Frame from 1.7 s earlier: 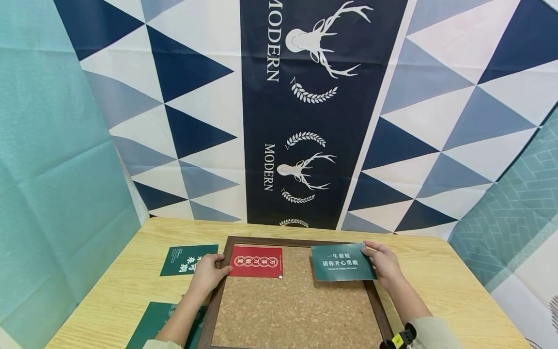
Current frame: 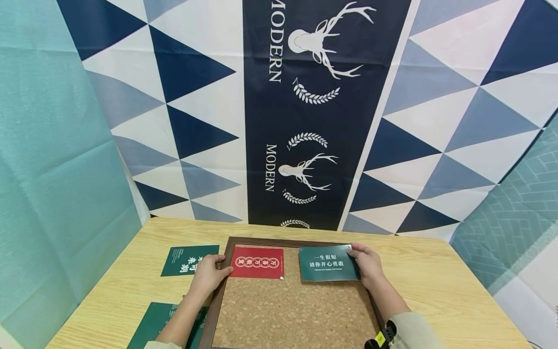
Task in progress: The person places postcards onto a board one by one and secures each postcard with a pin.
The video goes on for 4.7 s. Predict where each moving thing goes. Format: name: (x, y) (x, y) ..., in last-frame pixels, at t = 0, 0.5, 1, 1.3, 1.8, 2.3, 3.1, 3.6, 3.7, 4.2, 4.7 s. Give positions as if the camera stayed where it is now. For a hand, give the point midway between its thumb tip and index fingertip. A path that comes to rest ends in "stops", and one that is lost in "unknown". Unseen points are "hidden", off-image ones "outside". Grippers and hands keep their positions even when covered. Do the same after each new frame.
right hand: (358, 249) (354, 248) (352, 249) (352, 251) (353, 253) (353, 255) (353, 256) (362, 254) (365, 254) (378, 257) (390, 264)

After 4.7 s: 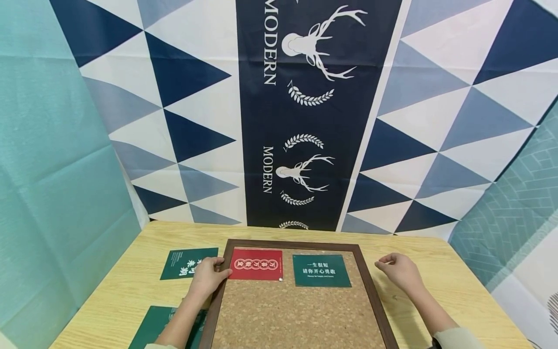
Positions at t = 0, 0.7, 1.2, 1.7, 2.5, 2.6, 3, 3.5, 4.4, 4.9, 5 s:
small metal pin: (393, 298) (393, 298) (393, 298) (392, 297) (393, 297) (393, 297) (392, 293) (388, 286) (378, 276) (372, 274) (370, 274)
left hand: (236, 266) (236, 266) (236, 265) (236, 266) (236, 266) (236, 266) (236, 266) (238, 260) (256, 254) (266, 253) (268, 254)
right hand: (389, 264) (400, 277) (404, 290) (404, 297) (407, 302) (407, 302) (406, 298) (402, 291) (391, 279) (385, 277) (383, 276)

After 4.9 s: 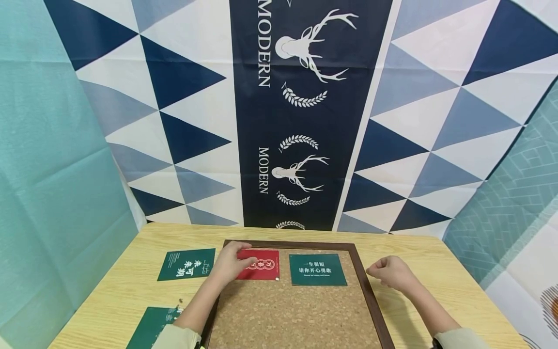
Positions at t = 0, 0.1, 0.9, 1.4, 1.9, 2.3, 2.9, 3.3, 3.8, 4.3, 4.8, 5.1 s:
small metal pin: (367, 271) (365, 271) (354, 269) (348, 269) (345, 269) (345, 269) (344, 271) (344, 271) (347, 274) (350, 277) (349, 278) (342, 280)
left hand: (262, 253) (264, 253) (279, 254) (287, 256) (295, 259) (302, 261) (311, 267) (315, 270) (317, 274) stops
right hand: (380, 275) (378, 274) (366, 271) (360, 271) (357, 271) (357, 271) (355, 272) (355, 273) (357, 277) (363, 278) (364, 280) (355, 280)

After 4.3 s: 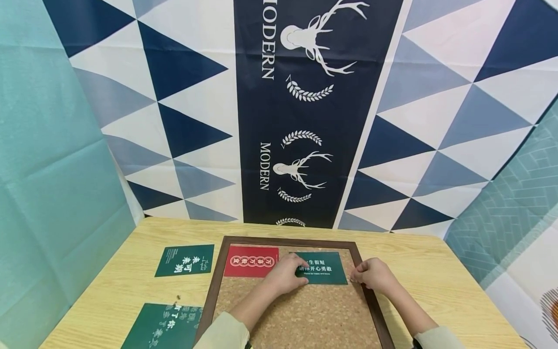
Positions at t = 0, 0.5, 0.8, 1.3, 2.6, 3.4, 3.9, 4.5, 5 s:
right hand: (364, 278) (365, 280) (356, 280) (352, 278) (351, 284) (352, 284) (350, 284) (354, 281) (356, 283)

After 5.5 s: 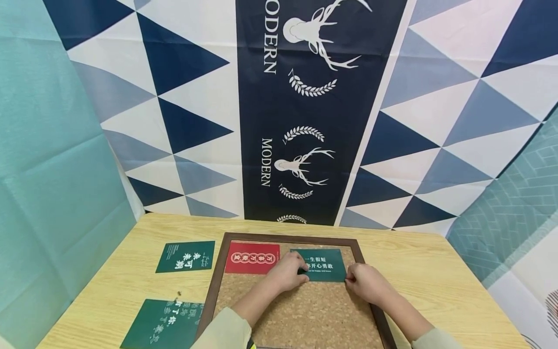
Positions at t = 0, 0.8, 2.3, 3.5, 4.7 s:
left hand: (318, 275) (318, 274) (253, 245) (175, 256) (174, 264)
right hand: (360, 283) (358, 287) (374, 266) (375, 270) (373, 272)

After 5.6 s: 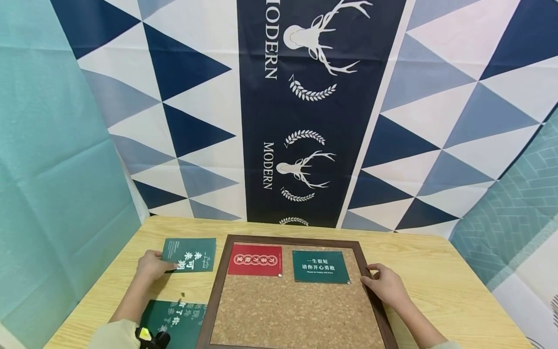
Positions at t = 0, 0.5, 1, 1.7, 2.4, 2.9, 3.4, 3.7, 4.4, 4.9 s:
green postcard with large white calligraphy: (188, 255) (190, 250) (189, 246) (196, 239) (212, 240) (223, 248) (230, 258) (235, 266) (241, 278) (246, 289)
left hand: (176, 260) (171, 255) (171, 249) (177, 240) (191, 240) (202, 246) (210, 254) (216, 259) (223, 269) (228, 277)

